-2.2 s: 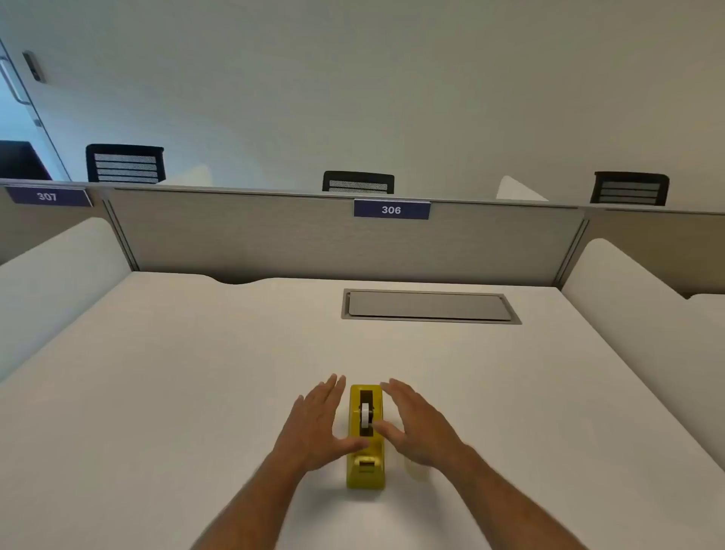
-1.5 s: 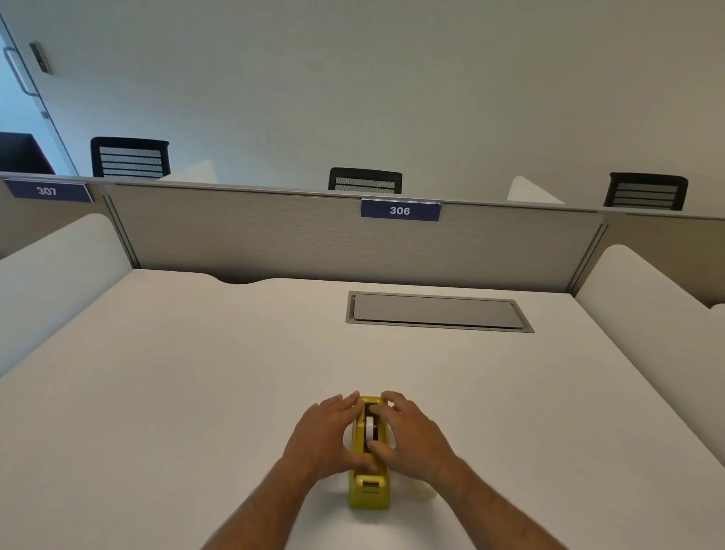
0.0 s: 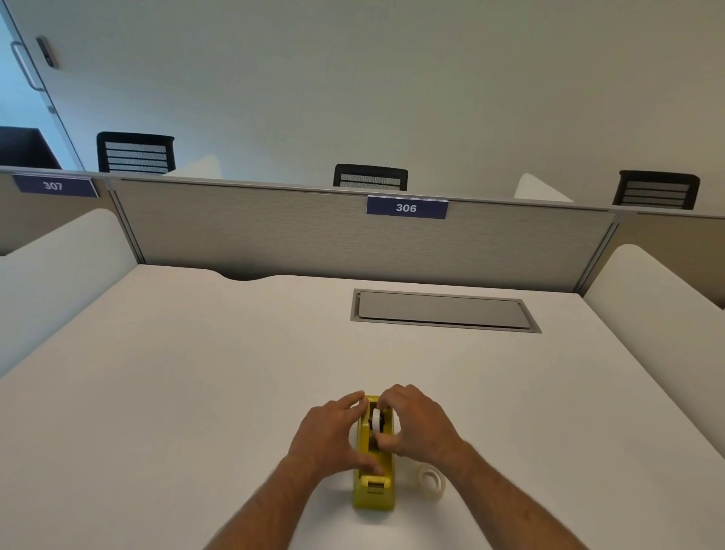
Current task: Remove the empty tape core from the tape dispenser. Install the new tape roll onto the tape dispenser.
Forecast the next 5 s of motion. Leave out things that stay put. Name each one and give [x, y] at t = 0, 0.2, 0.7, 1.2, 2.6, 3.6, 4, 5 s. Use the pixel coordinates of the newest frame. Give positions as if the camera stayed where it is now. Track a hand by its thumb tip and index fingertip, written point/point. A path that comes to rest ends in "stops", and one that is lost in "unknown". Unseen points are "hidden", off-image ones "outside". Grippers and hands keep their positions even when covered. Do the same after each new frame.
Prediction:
empty white tape core: [376, 422] [374, 422] [379, 411] [377, 407] [382, 404] [389, 401] [419, 433] [425, 444]
black dispenser spindle: [381, 422] [380, 422] [384, 412] [384, 409] [382, 407] [374, 401] [370, 408] [377, 417]
left hand: [387, 466]/[370, 395] [386, 465]/[371, 394] [387, 469]/[370, 395] [378, 426]/[382, 392] [385, 407]/[390, 388] [386, 415]/[381, 390] [380, 420]/[372, 398] [382, 426]/[378, 405]
right hand: [369, 437]/[375, 410] [369, 437]/[372, 410] [372, 430]/[372, 400] [371, 421]/[373, 401] [386, 403]/[377, 399] [395, 396]/[387, 390] [433, 435]/[429, 441] [412, 498]/[427, 457]

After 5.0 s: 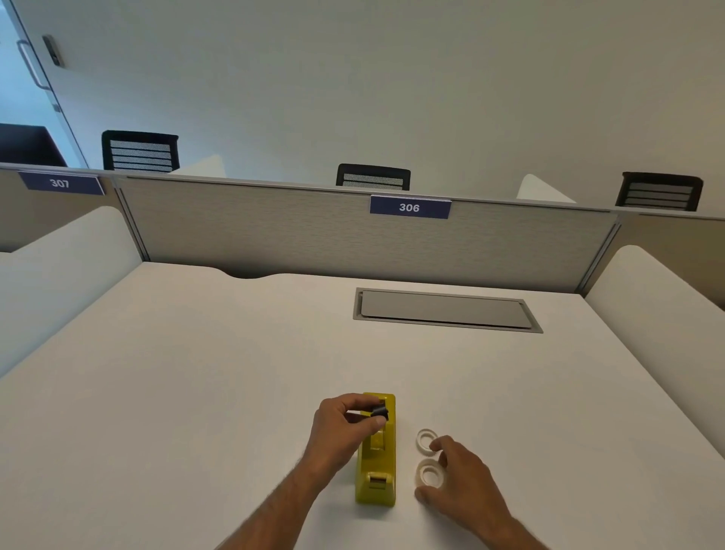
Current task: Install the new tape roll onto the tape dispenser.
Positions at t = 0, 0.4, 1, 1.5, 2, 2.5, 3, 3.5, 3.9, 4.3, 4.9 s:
black dispenser spindle: [379, 414] [385, 419] [393, 420] [394, 420] [396, 423] [400, 423] [398, 421] [392, 422] [381, 419] stops
roll of clear tape: [429, 474] [417, 442] [413, 429] [411, 427] [412, 430] [408, 425] [405, 422] [394, 423] [380, 419] stops
left hand: [385, 422]/[381, 402] [392, 427]/[387, 407] [397, 431]/[395, 408] [397, 430]/[396, 407] [399, 432]/[398, 410] [402, 434]/[400, 411] [401, 430]/[401, 408] [386, 427]/[391, 408] [377, 429]/[381, 407] [372, 424]/[365, 380] [374, 421]/[364, 377]
right hand: [414, 494]/[428, 454] [408, 461]/[416, 430] [409, 441]/[409, 413] [408, 433]/[408, 409] [407, 440]/[407, 414] [403, 440]/[405, 407] [399, 440]/[403, 406] [396, 437]/[393, 411] [388, 430]/[383, 410] [382, 427]/[381, 411] [381, 424]/[382, 412]

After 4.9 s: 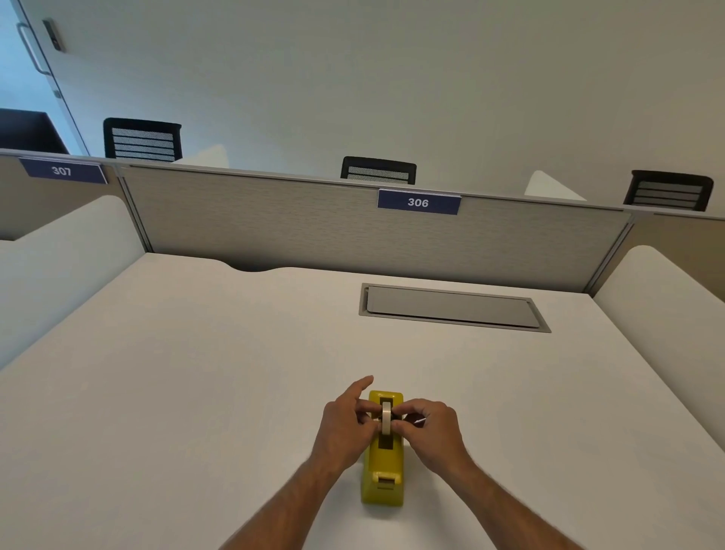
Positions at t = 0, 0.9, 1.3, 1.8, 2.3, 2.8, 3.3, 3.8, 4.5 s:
left hand: [382, 420]/[372, 375] [383, 425]/[384, 380] [381, 430]/[385, 407] [384, 439]/[387, 406] [389, 440]/[386, 401] [380, 435]/[382, 409] [379, 426]/[385, 413] [382, 427]/[384, 412] [393, 437]/[389, 399]
right hand: [389, 423]/[390, 411] [392, 426]/[387, 419] [393, 426]/[385, 420] [392, 433]/[387, 426] [389, 439]/[387, 413] [391, 438]/[389, 415] [391, 439]/[391, 423] [388, 438]/[392, 416] [387, 428]/[380, 406]

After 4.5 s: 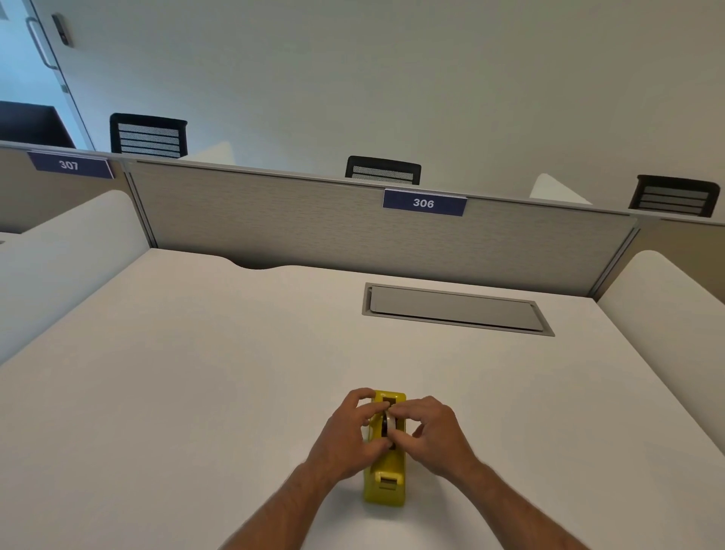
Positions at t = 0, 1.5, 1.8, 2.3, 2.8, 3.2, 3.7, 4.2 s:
right hand: [390, 428]/[384, 406] [388, 417]/[386, 415] [386, 429]/[383, 411] [386, 419]/[384, 418] [385, 414]/[383, 414] [385, 432]/[386, 414] [386, 419]/[382, 416] [385, 413]/[384, 411]

